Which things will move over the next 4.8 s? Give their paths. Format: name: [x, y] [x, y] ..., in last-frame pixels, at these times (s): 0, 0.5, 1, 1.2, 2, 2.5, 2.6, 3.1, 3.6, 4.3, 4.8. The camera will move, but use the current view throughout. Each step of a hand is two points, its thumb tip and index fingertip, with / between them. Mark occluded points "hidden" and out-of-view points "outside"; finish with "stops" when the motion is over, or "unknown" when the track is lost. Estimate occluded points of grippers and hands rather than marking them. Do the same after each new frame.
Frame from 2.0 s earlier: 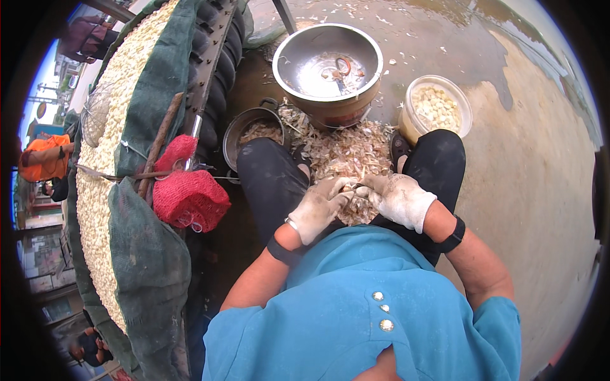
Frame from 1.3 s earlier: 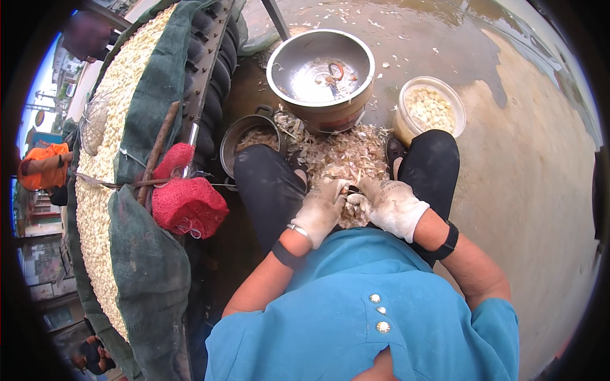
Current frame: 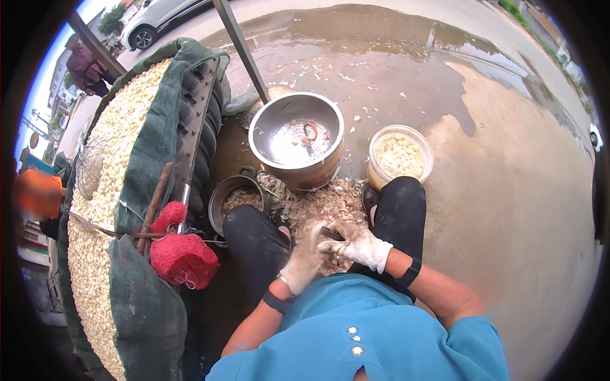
small dark peeling knife: [332, 234] [338, 230] [335, 232] [335, 239] [330, 234] [331, 232] [331, 231] [335, 227] [340, 224] [377, 185] [400, 159]
garlic clove: hidden hidden hidden hidden [317, 244] [318, 243] [319, 241] [326, 242] [318, 232] [328, 232] hidden
left hand: [324, 253]/[326, 226] [333, 249]/[332, 243] [333, 258]/[341, 250] [329, 266]/[337, 257] [323, 252]/[329, 252] [328, 253]/[334, 249] [326, 251]/[334, 250] [320, 246]/[324, 247] [315, 247]/[316, 247] [316, 241]/[329, 238] [304, 218]/[328, 234]
right hand: [323, 247]/[326, 231] [327, 241]/[334, 225] [329, 243]/[329, 241] [329, 246]/[326, 249] [319, 248]/[325, 234] [329, 241]/[321, 249] [328, 239]/[321, 249] [335, 233]/[327, 244] [334, 232]/[332, 236] [340, 228]/[329, 233] [392, 166]/[388, 167]

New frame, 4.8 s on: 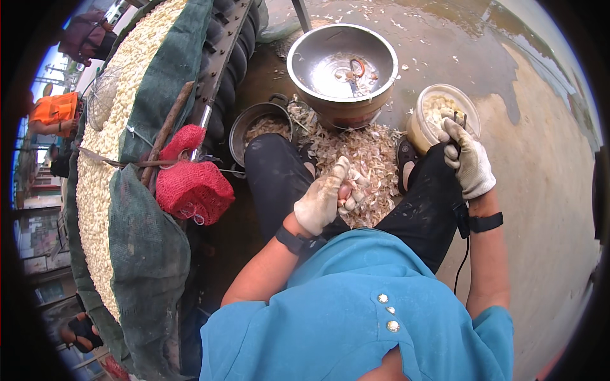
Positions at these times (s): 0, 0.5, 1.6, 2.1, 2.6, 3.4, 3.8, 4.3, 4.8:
small dark peeling knife: [459, 121] [369, 185] hidden [378, 177] [367, 189] hidden hidden [360, 190] [362, 191]
garlic clove: [344, 190] [353, 196] [363, 184] [358, 180] [359, 181] [360, 192] [360, 191] [354, 185] [350, 188]
left hand: [342, 160]/[365, 183] [350, 164]/[367, 184] [356, 187]/[368, 174] [353, 185]/[362, 179] [355, 186]/[361, 183] [353, 190]/[361, 191] [345, 184]/[359, 190] [347, 182]/[359, 181] [343, 170]/[360, 182]
right hand: [449, 126]/[443, 125] [363, 204]/[359, 175] [378, 181]/[367, 185] [371, 186]/[373, 181] [371, 199]/[368, 188] [367, 206]/[361, 198] [364, 200]/[354, 194] [368, 195]/[358, 199] [359, 199]/[351, 193]

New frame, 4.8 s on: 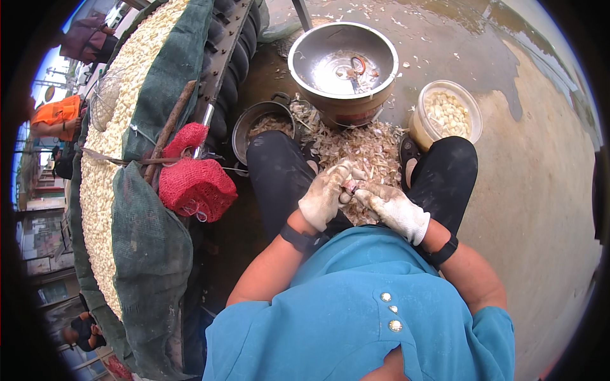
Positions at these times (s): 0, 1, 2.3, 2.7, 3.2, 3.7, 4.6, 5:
left hand: [344, 166]/[361, 178] [355, 190]/[360, 180] [353, 189]/[362, 176] [347, 180]/[362, 174] [342, 174]/[356, 179] [341, 174]/[353, 175] [358, 184]/[362, 175] [335, 156]/[353, 166]
right hand: [361, 194]/[353, 189] [367, 196]/[372, 193] [365, 190]/[361, 184] [366, 187]/[362, 193] [360, 198]/[353, 193] [365, 187]/[362, 192] [366, 203]/[360, 189] [355, 203]/[350, 197]

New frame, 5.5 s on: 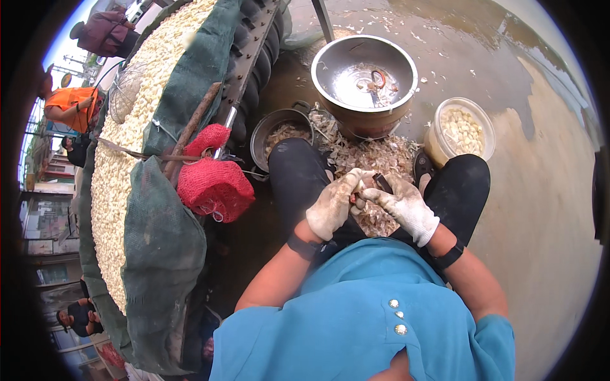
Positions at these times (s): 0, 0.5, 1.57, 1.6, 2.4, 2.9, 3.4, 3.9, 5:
small dark peeling knife: [382, 183] [372, 196] [388, 180] [388, 180] [392, 174] [387, 177] [387, 178] [391, 177] hidden
garlic clove: [363, 185] [363, 190] [372, 188] [372, 188] [375, 186] [377, 185] [373, 182] [374, 184] [363, 184]
left hand: [356, 171]/[374, 180] [367, 195]/[370, 195] [374, 191]/[378, 189] [372, 192]/[376, 190] [364, 181]/[375, 190] [368, 195]/[373, 192] [366, 186]/[373, 193] [360, 178]/[374, 187] [362, 193]/[369, 193]
right hand: [369, 192]/[371, 183] [364, 207]/[364, 193] [376, 186]/[379, 179] [376, 186]/[379, 181] [383, 177]/[376, 190] [371, 191]/[372, 182] [373, 195]/[372, 183] [386, 182]/[378, 194] [370, 175]/[361, 189]

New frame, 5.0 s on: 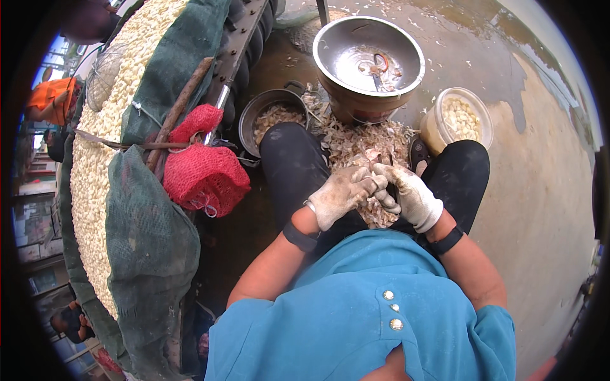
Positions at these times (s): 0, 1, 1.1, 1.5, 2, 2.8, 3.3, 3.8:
small dark peeling knife: hidden hidden hidden hidden [489, 122] [381, 163] [404, 153] hidden
garlic clove: [376, 174] [379, 172] [380, 171] [385, 172] [482, 103] hidden hidden hidden
left hand: [378, 184]/[381, 184] [381, 175]/[382, 174] [380, 176]/[382, 174] [362, 153]/[371, 163] [355, 139]/[361, 157] [363, 154]/[376, 155] [388, 172]/[386, 158] [382, 167]/[383, 166]
right hand: [382, 164]/[372, 179] [390, 167]/[380, 175] [392, 167]/[382, 174] [391, 171]/[386, 184] [494, 114]/[476, 110] [373, 173]/[375, 164] [397, 160]/[394, 162] [395, 166]/[393, 169]

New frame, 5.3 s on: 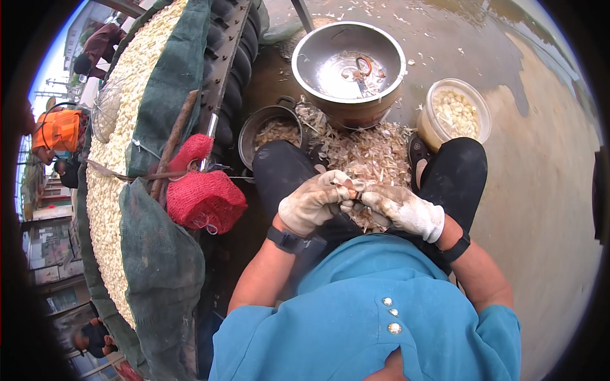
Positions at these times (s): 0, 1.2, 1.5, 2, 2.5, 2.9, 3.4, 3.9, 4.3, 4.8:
reddish garlic clove: [352, 189] [355, 172] [350, 173] [356, 185] [358, 187] [358, 188] [359, 193] [354, 185] [354, 178] [359, 177]
left hand: [350, 192]/[346, 186] [346, 183]/[354, 176] [349, 183]/[352, 174] [359, 190]/[361, 179] [356, 193]/[363, 184] [357, 191]/[364, 184] [358, 196]/[364, 188] [351, 190]/[359, 187] [353, 191]/[357, 181] [362, 188]/[365, 183]
right hand: [370, 198]/[356, 201] [365, 193]/[361, 195] [371, 188]/[367, 183] [367, 190]/[368, 187] [369, 193]/[364, 187] [371, 193]/[367, 195] [373, 195]/[366, 198] [366, 198]/[360, 202] [367, 197]/[363, 191] [368, 180]/[367, 182]

